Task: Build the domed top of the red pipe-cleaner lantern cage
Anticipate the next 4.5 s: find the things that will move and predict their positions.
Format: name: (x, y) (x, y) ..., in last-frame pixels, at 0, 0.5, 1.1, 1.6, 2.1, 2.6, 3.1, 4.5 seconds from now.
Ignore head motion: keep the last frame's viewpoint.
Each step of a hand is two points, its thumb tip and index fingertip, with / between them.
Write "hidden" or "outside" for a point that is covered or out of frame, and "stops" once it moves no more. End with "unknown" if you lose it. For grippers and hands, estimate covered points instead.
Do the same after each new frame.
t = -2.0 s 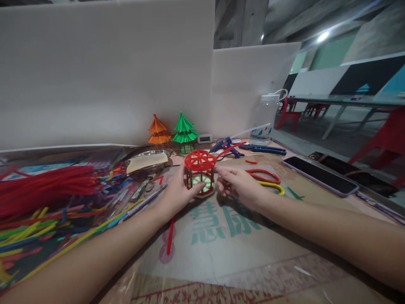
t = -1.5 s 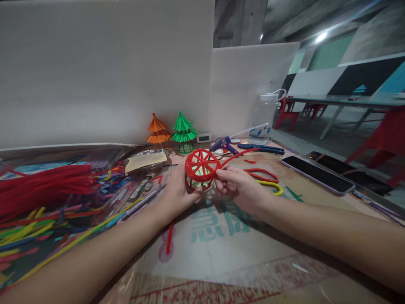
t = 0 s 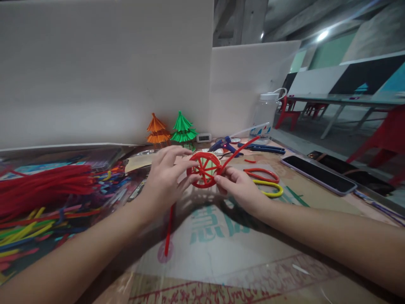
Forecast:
red pipe-cleaner lantern cage: (204, 170) (204, 171) (205, 171) (204, 165) (200, 160) (189, 170) (192, 173) (192, 183)
left hand: (196, 173)/(197, 166) (191, 166)/(190, 169) (199, 180)/(197, 177) (198, 178)/(203, 171) (190, 169)/(197, 160) (181, 158)/(182, 160) (190, 175)/(190, 182) (190, 171)/(189, 181)
right hand: (210, 178)/(215, 180) (209, 180)/(212, 182) (208, 185)/(210, 184) (219, 175)/(207, 163) (208, 159)/(204, 162) (198, 180)/(196, 184) (197, 193)/(191, 200) (229, 149)/(230, 145)

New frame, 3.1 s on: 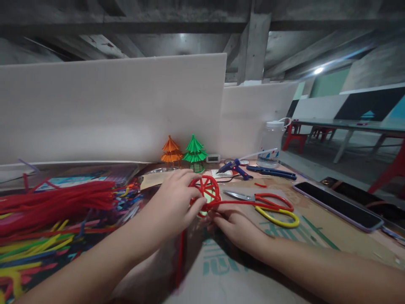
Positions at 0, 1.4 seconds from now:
red pipe-cleaner lantern cage: (205, 195) (206, 205)
right hand: (209, 216)/(202, 223) (239, 172)/(239, 167)

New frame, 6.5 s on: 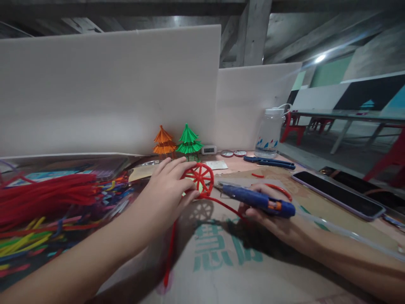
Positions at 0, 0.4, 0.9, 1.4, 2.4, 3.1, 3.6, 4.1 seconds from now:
red pipe-cleaner lantern cage: (199, 182) (195, 184) (199, 192) (201, 192) (205, 195) (207, 197) (207, 197) (212, 194)
blue hot glue gun: (256, 200) (239, 150) (227, 156) (231, 160) stops
left hand: (198, 188)/(194, 191) (196, 185)/(191, 193) (199, 188)/(192, 198) (203, 190)/(198, 199) (207, 191)/(204, 202) (208, 198)/(202, 208) (209, 200)/(206, 207) (203, 191)/(206, 188)
right hand: (246, 205)/(247, 199) (233, 156)/(236, 157) (230, 164)/(235, 162) (225, 190)/(232, 181) (227, 182)/(221, 187) (229, 191)/(224, 197) (231, 194)/(222, 205) (227, 202)/(225, 207)

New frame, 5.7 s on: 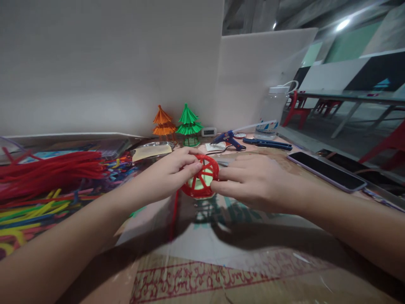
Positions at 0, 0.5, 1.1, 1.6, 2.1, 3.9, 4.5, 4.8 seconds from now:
red pipe-cleaner lantern cage: (201, 177) (205, 179) (206, 179) (206, 179) (203, 175) (203, 163) stops
left hand: (201, 165)/(207, 172) (205, 165)/(204, 160) (209, 176)/(208, 172) (209, 177)/(206, 174) (202, 171)/(197, 167) (200, 165)/(192, 175) stops
right hand: (222, 184)/(215, 189) (220, 173)/(213, 173) (219, 171)/(212, 171) (235, 142)/(235, 146) (215, 173)/(212, 181) unknown

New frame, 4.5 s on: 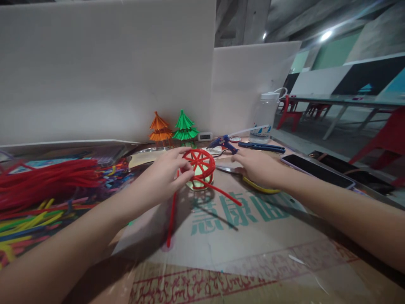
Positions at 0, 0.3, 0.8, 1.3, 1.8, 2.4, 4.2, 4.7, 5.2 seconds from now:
red pipe-cleaner lantern cage: (199, 169) (198, 169) (199, 179) (198, 180) (198, 180) (198, 180) (199, 166) (208, 173) (209, 176)
scissors with red and yellow handles: (247, 175) (247, 175) (247, 175) (247, 175) (247, 175) (247, 175) (249, 172) (246, 139) (252, 163)
left hand: (195, 171)/(187, 181) (194, 169)/(189, 178) (194, 164)/(195, 176) (179, 142)/(177, 149) (172, 139)/(175, 135) (179, 145)/(184, 136) (197, 167)/(195, 175) (208, 171)/(206, 159) (216, 194)/(212, 164)
right hand: (236, 170)/(231, 166) (243, 165)/(245, 168) (242, 163)/(243, 168) (242, 163)/(243, 168) (242, 163)/(243, 168) (242, 163)/(244, 168) (253, 179)/(244, 171) (235, 154)/(232, 138) (234, 175)/(236, 160)

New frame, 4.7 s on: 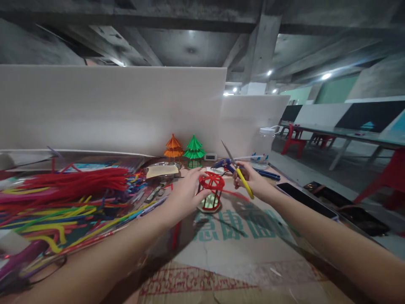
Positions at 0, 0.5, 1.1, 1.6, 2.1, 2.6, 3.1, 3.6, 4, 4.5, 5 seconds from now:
red pipe-cleaner lantern cage: (210, 191) (210, 193) (204, 187) (205, 187) (205, 185) (204, 186) (203, 186) (201, 183) (203, 184) stops
scissors with red and yellow handles: (238, 171) (244, 192) (239, 185) (237, 186) (236, 186) (236, 187) (240, 184) (238, 186) stops
left hand: (210, 189)/(209, 179) (215, 209)/(214, 184) (205, 200)/(197, 178) (206, 199)/(198, 179) stops
right hand: (233, 178)/(232, 164) (231, 195)/(234, 183) (233, 188)/(234, 176) (232, 192)/(236, 188) (232, 192)/(235, 187) (233, 191)/(236, 185) (233, 189)/(241, 188) (233, 192)/(234, 183) (234, 191)/(236, 183) (235, 189)/(237, 184) (235, 193)/(235, 184)

